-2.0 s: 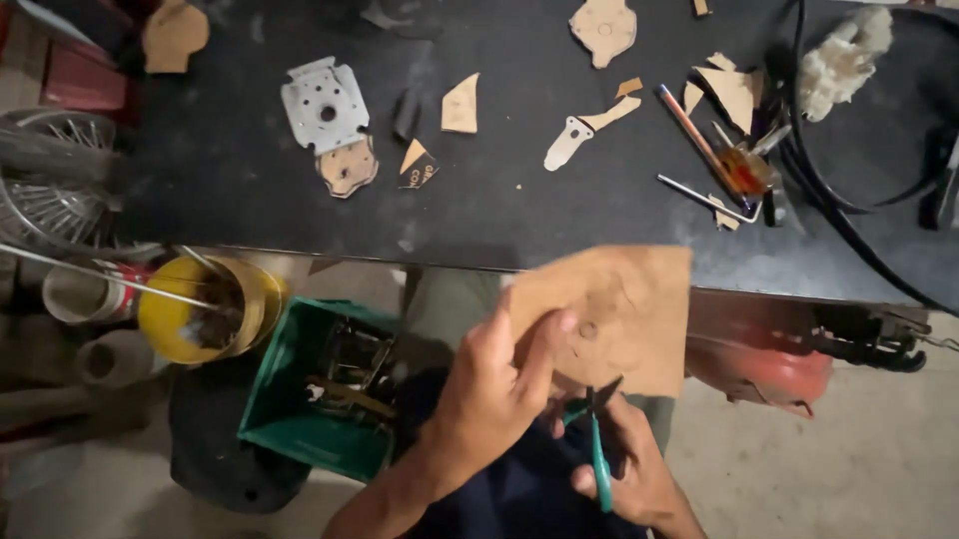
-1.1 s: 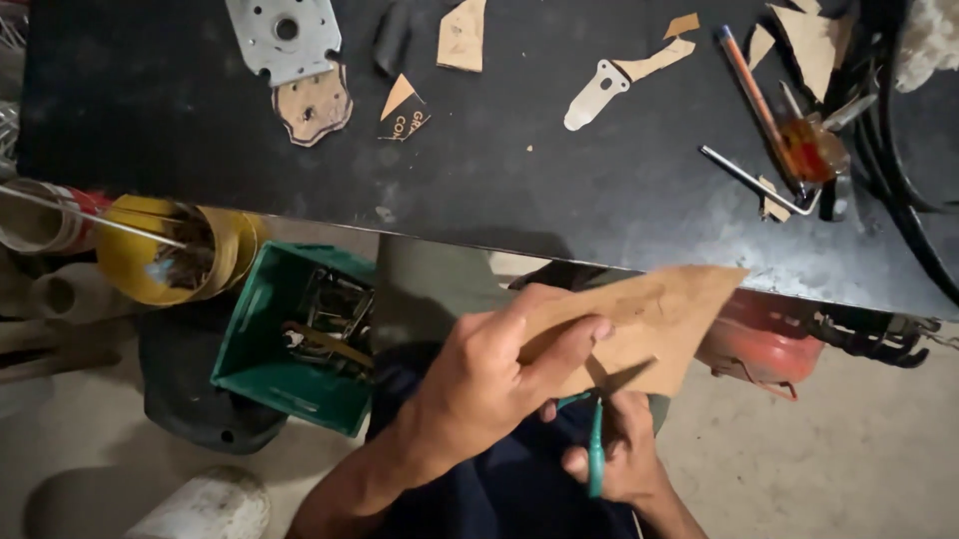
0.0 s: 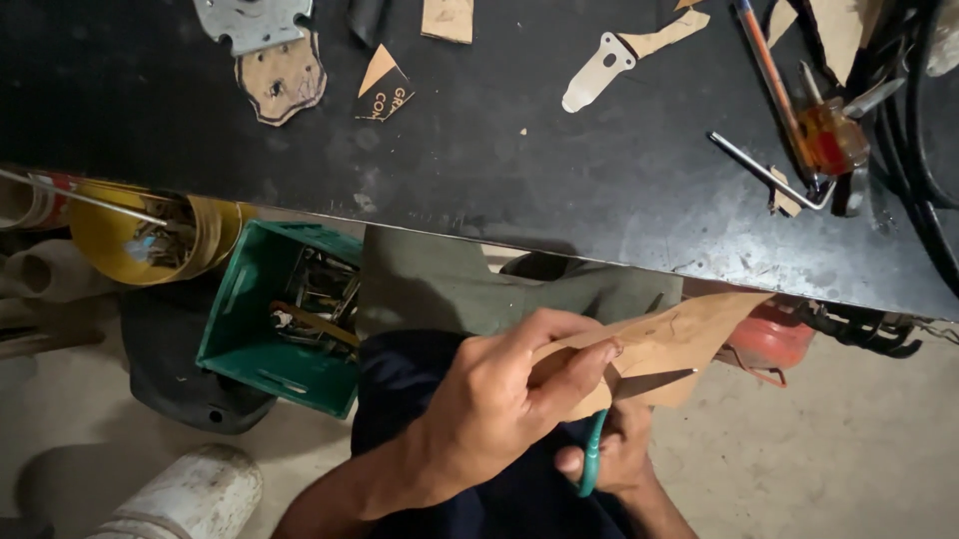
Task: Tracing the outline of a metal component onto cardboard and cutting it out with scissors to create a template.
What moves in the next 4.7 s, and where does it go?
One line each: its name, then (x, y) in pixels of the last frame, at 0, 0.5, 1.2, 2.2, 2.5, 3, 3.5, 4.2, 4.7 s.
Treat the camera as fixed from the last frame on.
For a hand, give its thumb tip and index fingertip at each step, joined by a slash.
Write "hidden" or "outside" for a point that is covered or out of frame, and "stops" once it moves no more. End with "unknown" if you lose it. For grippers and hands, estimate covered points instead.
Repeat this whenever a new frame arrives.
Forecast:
green-handled scissors: (608, 401) (607, 408) (622, 418) (624, 405) (626, 405) (636, 410) (630, 398) (618, 403) (620, 413)
cardboard piece with traced outline: (629, 350) (630, 352) (635, 373) (619, 368) (620, 369) (621, 375) (607, 369) (564, 352) (558, 370)
left hand: (603, 362)/(595, 332) (603, 367)/(599, 338) (592, 392)/(570, 389) (586, 391)/(579, 379) (588, 394)/(570, 385) (592, 399)/(564, 404) (579, 384)/(548, 388) (547, 366)/(481, 368) (551, 381)/(468, 373)
right hand: (568, 458)/(576, 371) (560, 449)/(571, 388) (563, 469)/(559, 367) (556, 466)/(581, 378) (554, 461)/(576, 416) (574, 462)/(590, 434) (595, 461)/(620, 363) (587, 474)/(596, 437) (598, 497)/(579, 415)

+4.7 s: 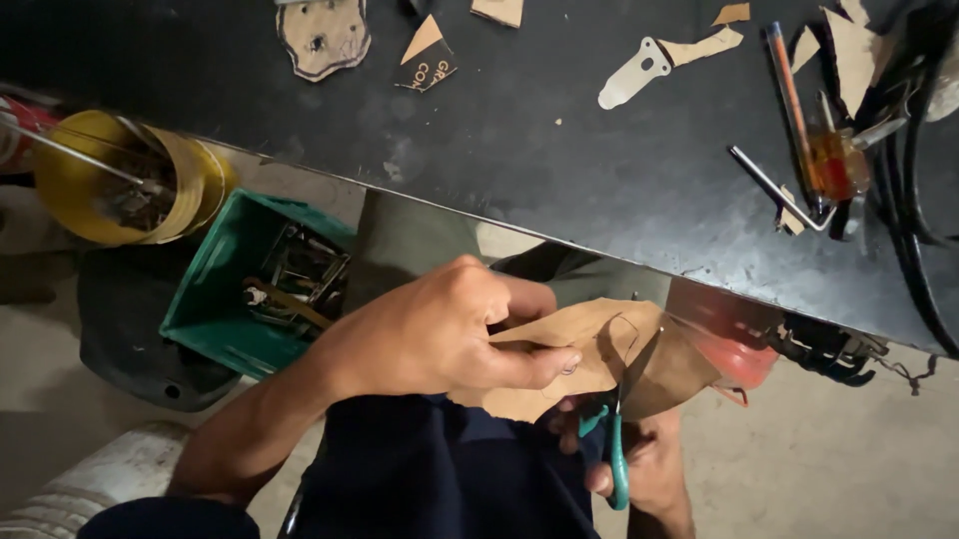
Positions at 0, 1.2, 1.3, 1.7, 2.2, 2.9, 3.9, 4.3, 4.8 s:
green-handled scissors: (617, 404) (621, 400) (618, 406) (572, 464) (662, 374) (638, 381) (626, 374) (655, 280) (866, 193)
cardboard piece with traced outline: (577, 349) (596, 362) (595, 368) (556, 293) (563, 342) (578, 349) (580, 351) (595, 262) (639, 191)
left hand: (568, 360)/(487, 345) (583, 356)/(540, 366) (585, 360)/(577, 357) (543, 291)/(507, 298) (548, 333)/(553, 330) (582, 350)/(581, 328) (593, 348)/(591, 350) (614, 272)/(613, 268) (580, 231)/(579, 154)
right hand: (594, 482)/(574, 406) (635, 484)/(567, 457) (622, 479)/(581, 460) (594, 521)/(575, 492) (666, 443)/(668, 422) (640, 452)/(636, 421) (593, 441)/(584, 348) (591, 335)/(629, 335) (698, 211)/(722, 249)

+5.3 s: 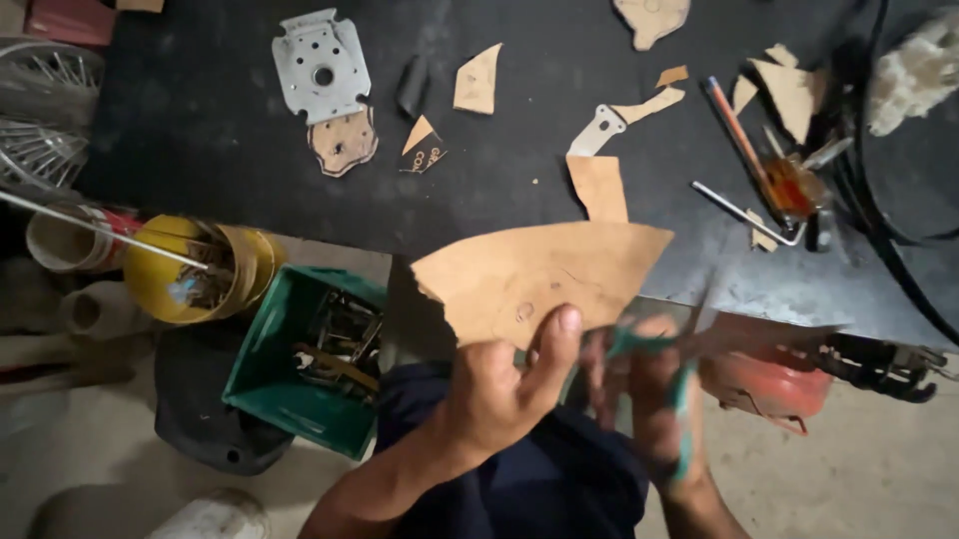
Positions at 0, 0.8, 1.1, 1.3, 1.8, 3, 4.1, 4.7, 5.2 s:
green-handled scissors: (685, 347) (616, 380) (611, 380) (607, 377) (616, 375) (742, 305) (608, 375) (603, 370) (597, 376)
cardboard piece with traced outline: (542, 281) (563, 319) (558, 316) (558, 314) (569, 317) (541, 269) (586, 304) stops
left hand: (570, 320)/(529, 367) (598, 358)/(593, 341) (593, 351)/(588, 331) (591, 344)/(586, 331) (593, 346)/(597, 334) (566, 329)/(538, 347) (587, 333)/(592, 319) (584, 330)/(592, 315) (583, 328)/(578, 340)
right hand: (664, 424)/(616, 345) (599, 461)/(569, 387) (586, 456)/(577, 396) (578, 449)/(573, 392) (593, 448)/(598, 400) (697, 367)/(660, 298) (590, 450)/(562, 370) (580, 444)/(561, 381) (573, 446)/(568, 417)

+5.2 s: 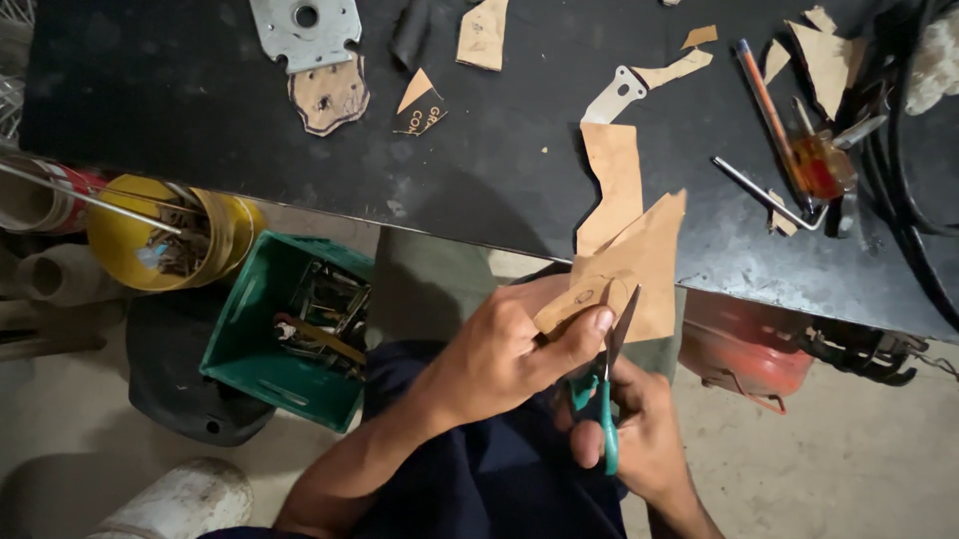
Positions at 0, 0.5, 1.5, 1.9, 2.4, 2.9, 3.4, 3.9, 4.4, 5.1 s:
green-handled scissors: (607, 365) (606, 368) (618, 371) (623, 374) (633, 375) (626, 377) (613, 386) (620, 397) (616, 392) (616, 389)
cardboard piece with traced outline: (602, 289) (601, 291) (611, 320) (610, 323) (609, 330) (598, 331) (585, 323) (576, 365) (570, 367) (570, 371)
left hand: (603, 319)/(593, 329) (591, 323)/(577, 348) (606, 347)/(606, 349) (608, 353)/(598, 364) (608, 359)/(597, 363) (591, 359)/(562, 380) (584, 346)/(550, 365) (594, 360)/(522, 359) (594, 363)/(521, 356) (596, 368)/(525, 357)
right hand: (582, 440)/(572, 405) (590, 447)/(572, 407) (592, 452)/(573, 387) (590, 444)/(579, 392) (612, 456)/(582, 371) (581, 423)/(597, 408) (598, 436)/(605, 448) (599, 457)/(599, 386) (594, 457)/(602, 423) (578, 464)/(583, 377)

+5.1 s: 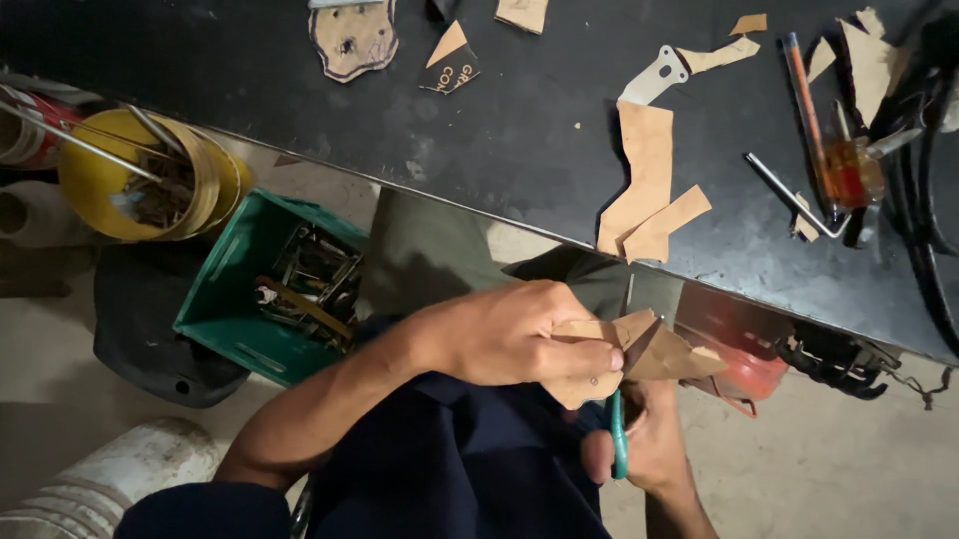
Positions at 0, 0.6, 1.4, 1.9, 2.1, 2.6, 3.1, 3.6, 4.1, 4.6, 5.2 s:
green-handled scissors: (622, 382) (622, 375) (803, 208) (841, 228) (785, 304) (647, 341) (653, 326) (646, 337) (641, 347) (635, 359) (620, 372)
cardboard piece with traced outline: (587, 359) (591, 357) (612, 220) (616, 219) (575, 249) (616, 305) (605, 294) (601, 294) (599, 299) (595, 300) (579, 297)
left hand: (614, 359)/(541, 341) (618, 353)/(542, 348) (654, 219)/(553, 213) (646, 224)/(642, 206) (637, 261)/(639, 259) (661, 314)/(661, 303) (655, 308)/(653, 305) (656, 310)/(641, 314) (650, 319)/(639, 323) (637, 328)/(570, 337) (615, 335)/(583, 340)
right hand: (579, 454)/(586, 367) (591, 449)/(588, 400) (717, 273)/(676, 262) (686, 217)/(688, 233) (684, 305)/(670, 300) (626, 416)/(582, 310) (619, 403)/(587, 304) (613, 413)/(598, 351) (594, 399)/(601, 354) (589, 406)/(602, 391) (596, 422)/(626, 419)

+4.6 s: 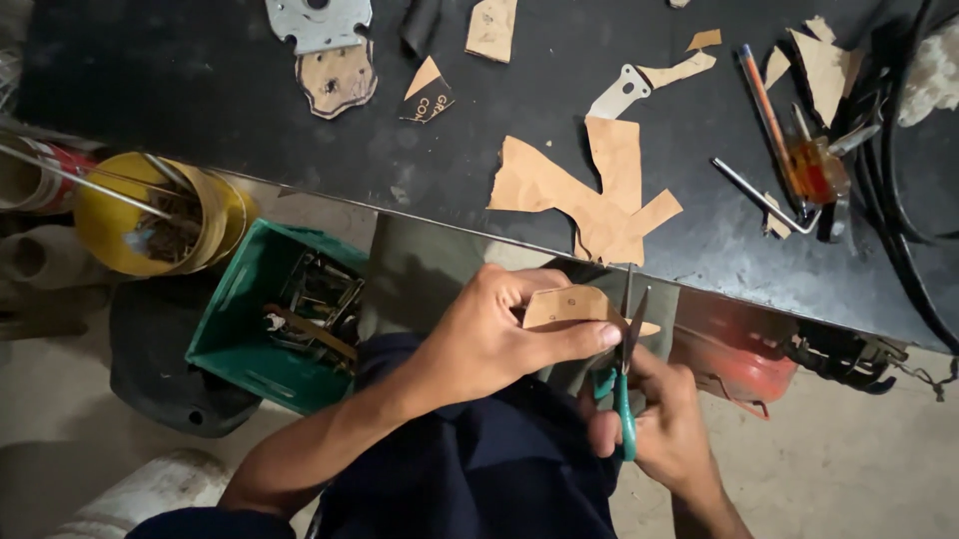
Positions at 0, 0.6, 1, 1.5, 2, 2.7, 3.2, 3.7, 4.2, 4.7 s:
green-handled scissors: (622, 364) (610, 378) (650, 366) (728, 320) (765, 333) (581, 386) (612, 438) (576, 391) (555, 410) (556, 378)
cardboard piece with traced outline: (571, 308) (558, 306) (554, 303) (595, 328) (585, 299) (597, 441) (603, 466) hidden hidden hidden
left hand: (612, 333)/(550, 345) (593, 341)/(564, 347) (590, 340)/(577, 348) (585, 316)/(585, 322) (579, 305)/(580, 303) (618, 439)/(599, 452) (616, 472)/(616, 484) (582, 495)/(577, 511) (557, 510)/(541, 526) (594, 499)/(584, 519)
right hand: (579, 412)/(593, 397) (590, 428)/(618, 423) (605, 416)/(602, 377) (624, 327)/(663, 343) (676, 363)/(692, 297) (546, 415)/(581, 404) (631, 505)/(551, 392) (568, 413)/(563, 419) (517, 442)/(513, 408) (557, 454)/(535, 398)

